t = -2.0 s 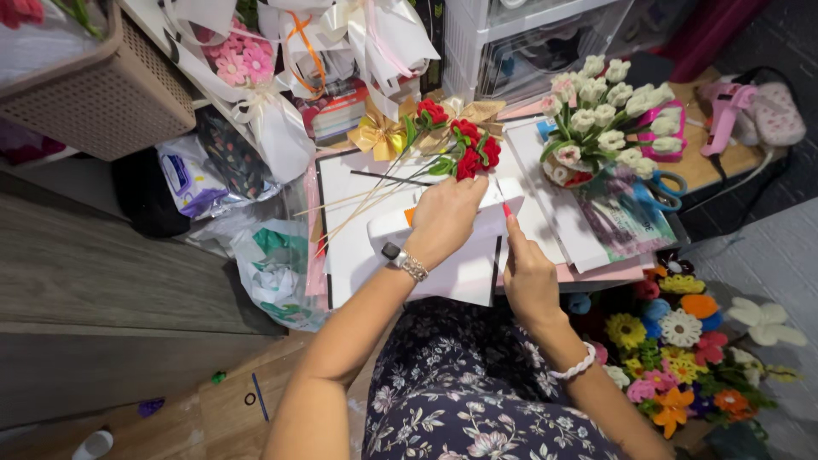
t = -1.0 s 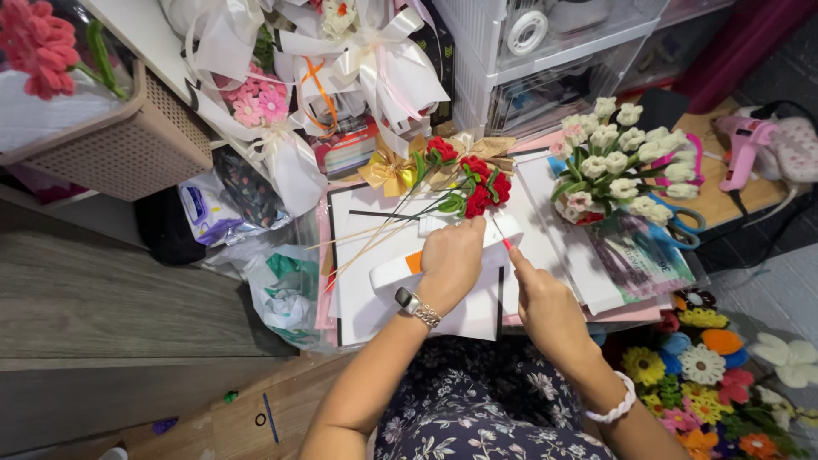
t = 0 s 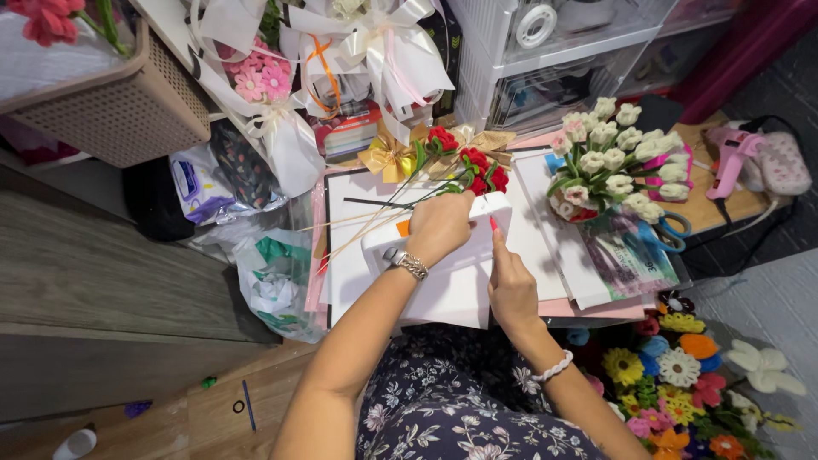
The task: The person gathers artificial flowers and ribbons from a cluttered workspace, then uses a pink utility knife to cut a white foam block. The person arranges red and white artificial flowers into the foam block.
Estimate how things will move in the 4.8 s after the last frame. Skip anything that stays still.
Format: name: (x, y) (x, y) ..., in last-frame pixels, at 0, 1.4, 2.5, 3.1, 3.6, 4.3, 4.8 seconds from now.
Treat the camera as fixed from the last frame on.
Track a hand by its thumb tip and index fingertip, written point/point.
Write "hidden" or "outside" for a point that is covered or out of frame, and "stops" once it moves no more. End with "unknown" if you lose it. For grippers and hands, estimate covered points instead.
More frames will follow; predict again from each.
pink utility knife: (493, 226) (489, 238) (516, 243) (507, 233) stops
left hand: (471, 225)/(463, 212) (467, 218)/(460, 205) (470, 225)/(470, 215) (467, 224)/(471, 219) (467, 225)/(475, 207) (470, 227)/(491, 198) (471, 229)/(492, 199)
right hand: (499, 264)/(500, 230) (494, 277)/(494, 238) (522, 275)/(521, 240) (516, 266)/(511, 231) (518, 256)/(508, 228) (517, 259)/(508, 229) (508, 266)/(505, 232)

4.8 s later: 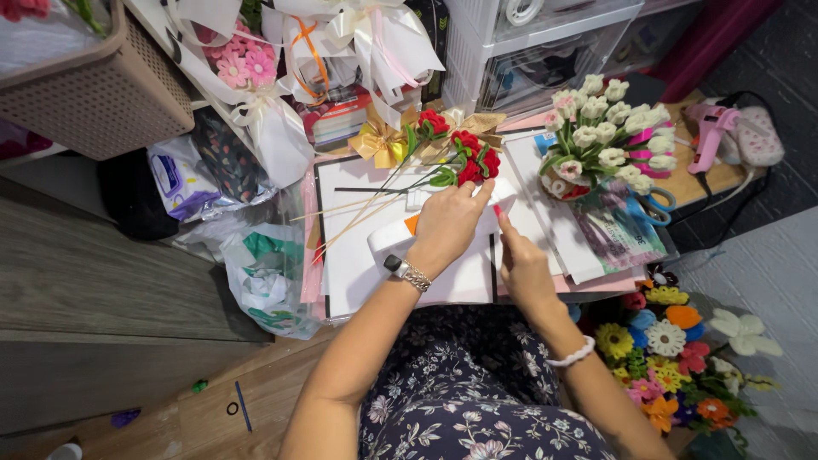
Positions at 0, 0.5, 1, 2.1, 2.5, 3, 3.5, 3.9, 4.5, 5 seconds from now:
pink utility knife: (498, 212) (501, 209) (503, 213) (496, 204) (498, 214) (494, 213) (500, 226) (491, 219) (490, 221) (487, 224)
left hand: (467, 210)/(488, 179) (468, 208)/(490, 180) (478, 201)/(507, 175) (457, 210)/(498, 177) (456, 208)/(497, 174) (456, 213)/(500, 182) stops
right hand: (506, 245)/(501, 211) (519, 232)/(502, 208) (510, 243)/(505, 211) (505, 232)/(494, 207) (510, 243)/(498, 211) (505, 240)/(495, 215) (512, 259)/(503, 225) (501, 242)/(493, 216) (496, 244)/(489, 214) (495, 248)/(488, 222)

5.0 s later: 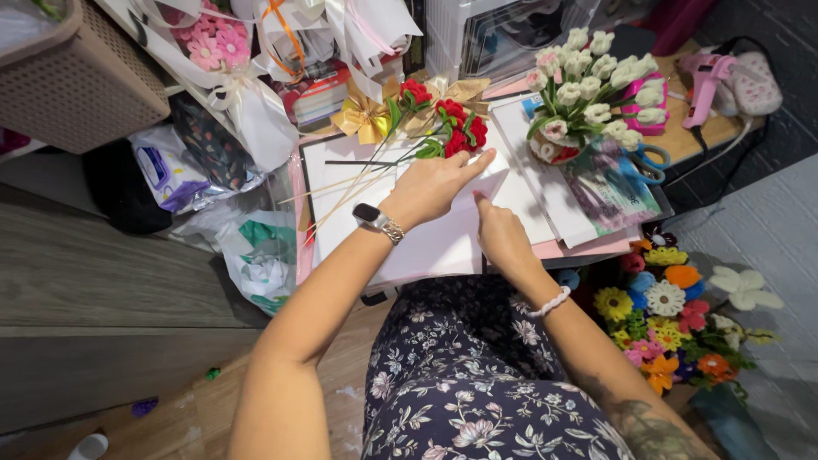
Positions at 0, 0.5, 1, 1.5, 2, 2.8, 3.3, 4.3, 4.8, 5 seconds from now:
pink utility knife: (478, 197) (485, 211) (489, 216) (491, 220) (485, 223) (481, 220) (484, 227) (489, 233) (485, 227) (492, 229)
left hand: (454, 185)/(493, 152) (451, 185)/(492, 152) (453, 181)/(488, 145) (449, 195)/(441, 138) (439, 196)/(422, 152) (443, 197)/(429, 156) stops
right hand: (488, 221)/(479, 195) (491, 234)/(482, 206) (498, 243)/(490, 215) (502, 246)/(495, 216) (496, 245)/(488, 216) (494, 242)/(485, 216) (498, 252)/(488, 222) (502, 255)/(490, 225) (492, 239)/(485, 222) (491, 236)/(487, 223)

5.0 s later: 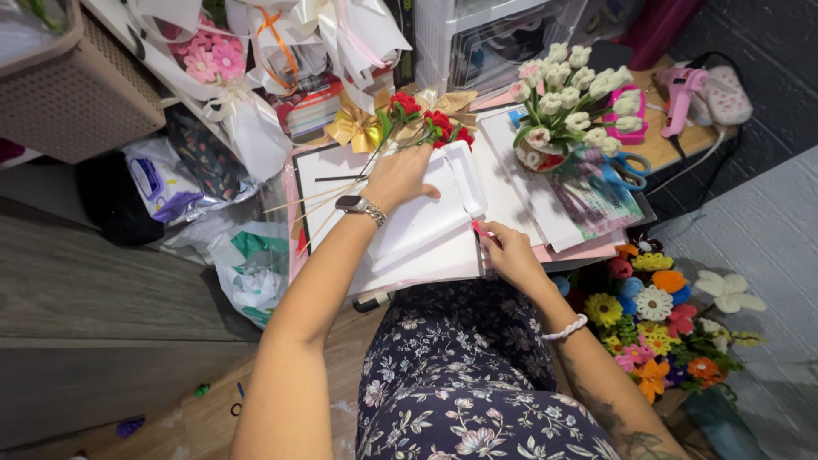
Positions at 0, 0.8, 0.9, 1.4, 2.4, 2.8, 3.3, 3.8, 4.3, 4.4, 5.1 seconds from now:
white foam tray: (418, 204) (430, 183) (426, 181) (421, 196) (407, 176) (409, 184) (393, 198) (367, 221) (354, 227) stops
pink utility knife: (483, 231) (481, 212) (482, 200) (482, 205) (482, 222) (500, 179) (503, 172) (492, 140) (546, 177) (550, 178) (464, 156)
white foam end piece: hidden hidden hidden hidden hidden (472, 170) (470, 170) (468, 136) (518, 168) (523, 171) (434, 119)
white foam strip: hidden hidden hidden hidden hidden hidden hidden (430, 188) (446, 177) (447, 174) (422, 135)
left hand: (437, 198)/(423, 159) (444, 173)/(434, 148) (446, 168)/(434, 133) (451, 148)/(461, 118) (426, 104)/(437, 75) (457, 149)/(486, 136) (441, 166)/(462, 150) (399, 196)/(410, 182) (450, 180)/(453, 173) (458, 183)/(461, 172) (442, 148)/(433, 99)
right hand: (483, 237)/(478, 225) (490, 243)/(483, 207) (493, 235)/(485, 201) (494, 231)/(483, 201) (489, 240)/(485, 208) (483, 192)/(496, 166) (479, 186)/(489, 164) (462, 149)/(479, 131) (513, 187)/(540, 177) (517, 190)/(542, 178) (471, 117)/(455, 134)

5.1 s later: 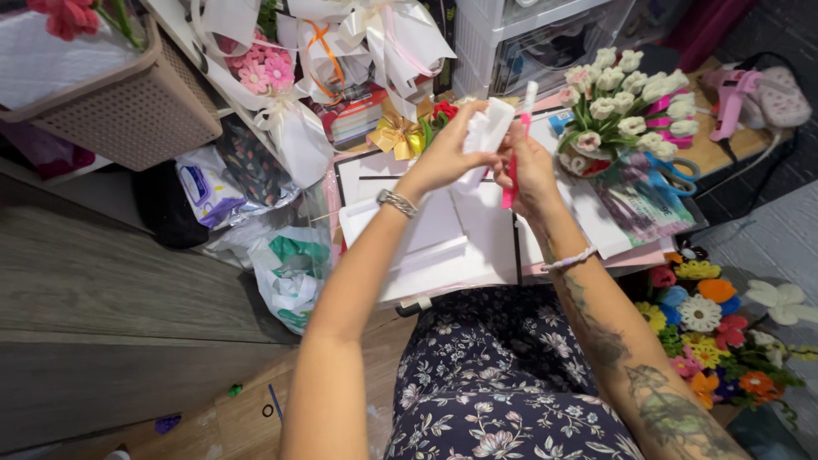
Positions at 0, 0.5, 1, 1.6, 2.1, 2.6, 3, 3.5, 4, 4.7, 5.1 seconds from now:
pink utility knife: (515, 164) (545, 185) (556, 197) (531, 189) (562, 203) stops
white foam end piece: (493, 128) (420, 154) (404, 163) (380, 177) stops
white foam strip: (476, 143) (412, 162) (403, 172) (388, 188) stops
white and green plastic bag: (291, 275) (291, 275) (291, 275) (291, 275) (291, 275) (303, 282) (252, 285) (189, 283) (253, 274) (282, 248) (280, 251)
left hand: (492, 156)/(484, 108) (405, 155)/(414, 138) (398, 161)/(409, 141) (481, 210)/(484, 173) (269, 250)/(262, 232) (304, 273)/(300, 283) (218, 311)/(217, 319) (87, 258)/(99, 248) (184, 264)/(188, 244) (227, 241)/(229, 222) (232, 246)/(234, 225)
right hand: (522, 125)/(504, 142) (551, 152)/(526, 169) (555, 174)/(542, 181) (521, 197)/(525, 176) (326, 191)/(306, 169) (384, 177)/(367, 162) (422, 141)/(400, 124) (316, 222)/(301, 194) (431, 184)/(418, 168) (494, 211)/(513, 200) (501, 194)/(516, 199)

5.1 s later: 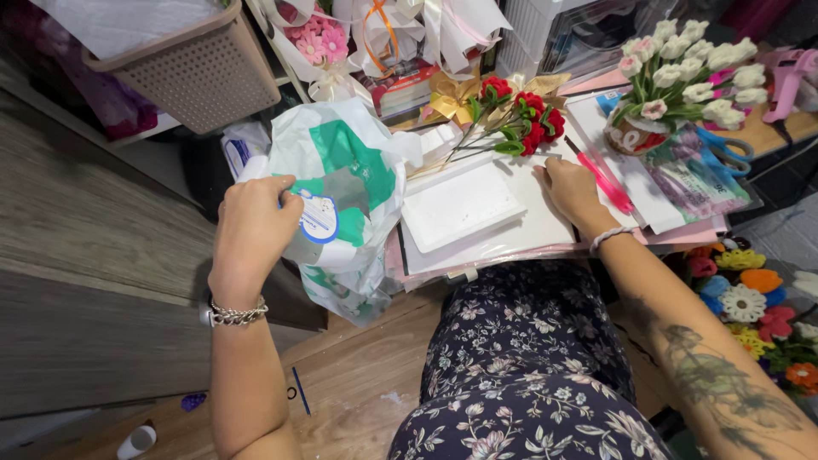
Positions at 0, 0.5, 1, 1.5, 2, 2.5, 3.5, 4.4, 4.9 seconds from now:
white foam tray: (461, 204) (461, 204) (461, 204) (461, 204) (461, 204) (461, 204) (461, 205) (532, 190) (534, 180)
pink utility knife: (606, 181) (606, 181) (606, 181) (606, 181) (606, 181) (606, 181) (606, 181) (605, 212) (604, 281)
white and green plastic bag: (337, 202) (339, 203) (339, 209) (343, 201) (340, 204) (314, 227) (337, 241) stops
left hand: (291, 197)/(292, 179) (295, 197)/(296, 181) (293, 198)/(294, 187) (307, 194)/(310, 175) (300, 202)/(301, 189) (272, 223)/(266, 227) (480, 193)/(479, 186) (540, 164)/(545, 143) (548, 145)/(552, 144)
right hand: (536, 172)/(552, 177) (498, 105)/(509, 127) (394, 152)/(372, 140) (559, 209)/(554, 191) (445, 175)/(443, 171) (351, 184)/(333, 177) (599, 193)/(604, 184) (639, 205)/(634, 201) (595, 211)/(601, 207)

